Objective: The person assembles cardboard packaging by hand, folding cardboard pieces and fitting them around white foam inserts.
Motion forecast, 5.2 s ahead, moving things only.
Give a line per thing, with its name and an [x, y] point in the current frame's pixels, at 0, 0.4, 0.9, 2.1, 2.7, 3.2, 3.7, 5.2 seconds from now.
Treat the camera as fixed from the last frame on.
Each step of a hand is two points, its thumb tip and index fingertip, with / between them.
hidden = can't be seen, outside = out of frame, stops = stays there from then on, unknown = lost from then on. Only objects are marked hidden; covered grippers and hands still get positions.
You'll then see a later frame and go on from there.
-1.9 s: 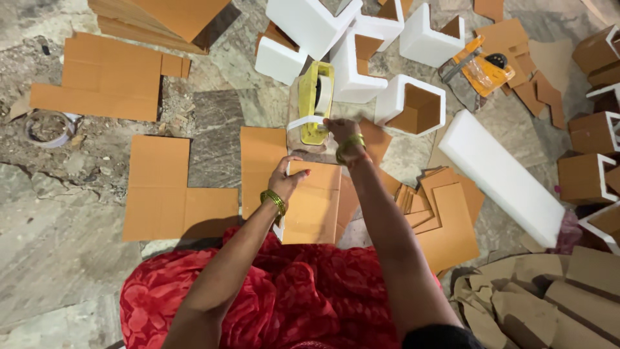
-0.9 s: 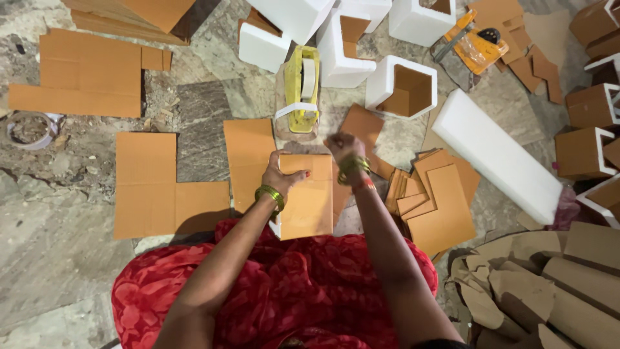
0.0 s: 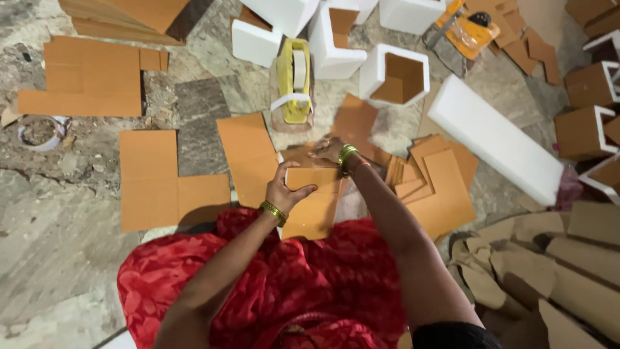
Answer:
cardboard-covered foam corner box: [311, 194] [328, 203] [310, 206] [329, 189] [313, 181] [310, 176] [312, 184] [318, 196]
left hand: [316, 188]/[299, 166] [325, 226]/[316, 201] [299, 206]/[289, 190] [294, 182]/[273, 170] [297, 161]/[295, 145] [295, 154]/[292, 140] [301, 154]/[295, 146] [320, 212]/[311, 186]
right hand: [311, 156]/[312, 151] [331, 161]/[342, 138] [326, 183]/[352, 132] [334, 185]/[337, 169] [331, 136]/[331, 131] [309, 104]/[314, 106] [319, 169]/[321, 164] [339, 156]/[346, 150]

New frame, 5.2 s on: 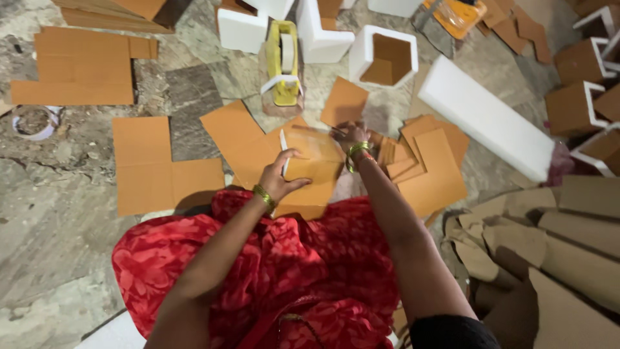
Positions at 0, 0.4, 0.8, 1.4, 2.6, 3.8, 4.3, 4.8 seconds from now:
cardboard-covered foam corner box: [310, 170] [313, 168] [297, 170] [301, 172] hidden hidden hidden hidden
white foam insert with cardboard lining: [384, 57] [384, 57] [384, 57] [384, 57] [390, 51] [332, 155] [332, 147] [320, 157]
L-shaped brown cardboard sheet: [244, 147] [244, 147] [244, 147] [244, 147] [244, 147] [260, 166] [262, 158] [262, 157]
left hand: [310, 183]/[300, 157] [304, 182]/[299, 166] [271, 155]/[266, 146] [261, 158]/[269, 161] [254, 173]/[237, 140] [241, 163]/[220, 148] [242, 148]/[232, 136] [255, 152]/[250, 146]
right hand: [331, 130]/[338, 125] [318, 138]/[339, 106] [300, 181]/[319, 135] [329, 160]/[334, 137] [406, 63]/[437, 56] [351, 145]/[349, 118] [337, 130]/[333, 124] [318, 140]/[323, 131]

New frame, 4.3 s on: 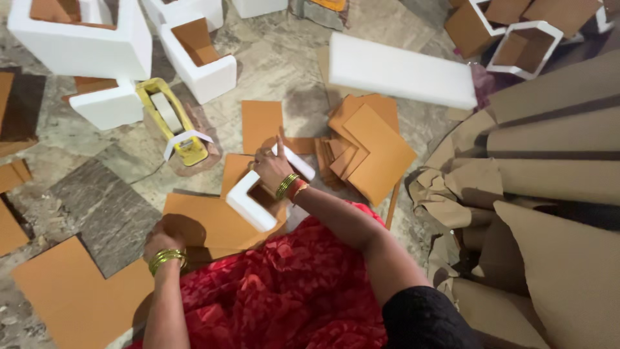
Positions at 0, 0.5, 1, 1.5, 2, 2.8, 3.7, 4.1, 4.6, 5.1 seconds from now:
white foam insert with cardboard lining: [266, 189] [258, 203] [255, 222] [249, 227] [254, 220] [254, 215] [219, 211] [222, 211] [231, 210] [232, 208]
L-shaped brown cardboard sheet: [205, 228] [201, 229] [195, 244] [186, 246] [168, 241] stops
left hand: [177, 231]/[162, 223] [191, 231]/[183, 226] [185, 235]/[184, 235] [206, 234]/[209, 228] [234, 236]/[210, 218] [234, 229]/[201, 206] [196, 215]/[179, 194] [198, 210]/[182, 192] [202, 215]/[184, 196] [205, 216]/[184, 197]
right hand: [263, 172]/[256, 168] [249, 189]/[251, 177] [261, 209]/[266, 194] [257, 216]/[258, 198] [244, 166]/[248, 157] [249, 205]/[252, 189] [194, 146]/[197, 145] [219, 204]/[215, 201] [224, 214]/[224, 216] [222, 212]/[226, 211]

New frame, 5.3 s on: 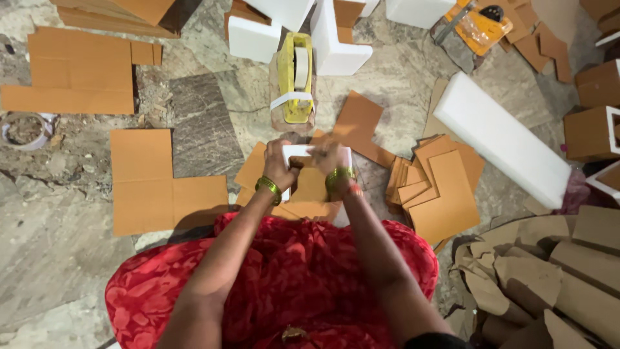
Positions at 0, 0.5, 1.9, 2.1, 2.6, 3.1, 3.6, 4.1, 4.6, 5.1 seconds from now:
white foam insert with cardboard lining: [315, 172] [317, 173] [321, 174] [315, 178] [323, 193] [321, 190] [325, 192] [324, 194] stops
left hand: [295, 166]/[286, 143] [293, 170]/[288, 145] [303, 160]/[301, 141] [293, 165]/[295, 146] [302, 172]/[304, 153] [301, 167]/[304, 150] [300, 174]/[307, 152] [303, 175]/[300, 159] [303, 176]/[303, 162] [305, 175]/[301, 155]
right hand: [315, 152]/[314, 155] [303, 117]/[300, 117] [320, 153]/[335, 149] [319, 156]/[331, 150] [311, 111]/[314, 96] [325, 164]/[319, 165] [317, 171]/[305, 177] [318, 154]/[322, 147] [303, 135]/[302, 135] [311, 151]/[313, 146]

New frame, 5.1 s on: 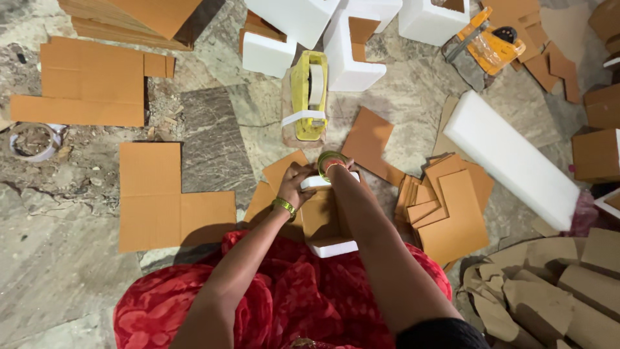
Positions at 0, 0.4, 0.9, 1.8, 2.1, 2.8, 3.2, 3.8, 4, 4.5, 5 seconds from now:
white foam insert with cardboard lining: [330, 213] [340, 211] [314, 199] [311, 192] [309, 195] [307, 197] [305, 200] [307, 197] [306, 196] [304, 201] [302, 200]
left hand: [315, 192]/[312, 171] [318, 193]/[311, 174] [310, 178]/[309, 158] [325, 179]/[315, 169] [318, 179]/[314, 162] [309, 182]/[310, 167] [309, 185]/[311, 166] [305, 183]/[311, 164] [304, 184]/[310, 165] [301, 186]/[307, 169] [299, 186]/[304, 174]
right hand: [320, 166]/[321, 160] [323, 184]/[317, 167] [338, 206]/[346, 183] [331, 174]/[331, 157] [325, 112]/[326, 107] [334, 138]/[329, 140] [338, 200]/[333, 196] [312, 188]/[310, 186] [310, 188]/[306, 186] [323, 138]/[319, 139] [315, 162]/[315, 161]

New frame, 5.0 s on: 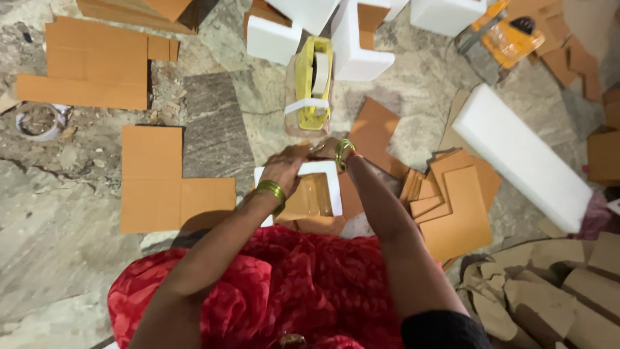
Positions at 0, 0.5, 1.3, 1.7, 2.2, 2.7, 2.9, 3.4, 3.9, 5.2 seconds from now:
white foam insert with cardboard lining: [299, 192] [301, 196] [297, 184] [298, 184] [331, 190] [332, 193] [335, 189] [331, 190] [367, 177] [346, 201]
notched cardboard sheet with narrow tab: [96, 68] [96, 68] [96, 68] [96, 68] [96, 68] [96, 68] [96, 68] [66, 41] [238, 130] [294, 203]
left hand: [295, 177]/[301, 165] [300, 179]/[309, 168] [266, 170]/[250, 144] [219, 188]/[218, 174] [165, 158]/[149, 148] [149, 88]/[108, 71] [153, 70]/[102, 43] [95, 45]/[71, 22] [219, 155]/[211, 149] [280, 194]/[261, 182]
right hand: [314, 155]/[314, 154] [327, 166]/[330, 162] [318, 171]/[319, 160] [317, 179]/[324, 152] [359, 177]/[360, 167] [358, 181]/[359, 163] [359, 186]/[366, 168] [358, 180]/[359, 164] [392, 174]/[401, 167] [361, 195]/[371, 178]

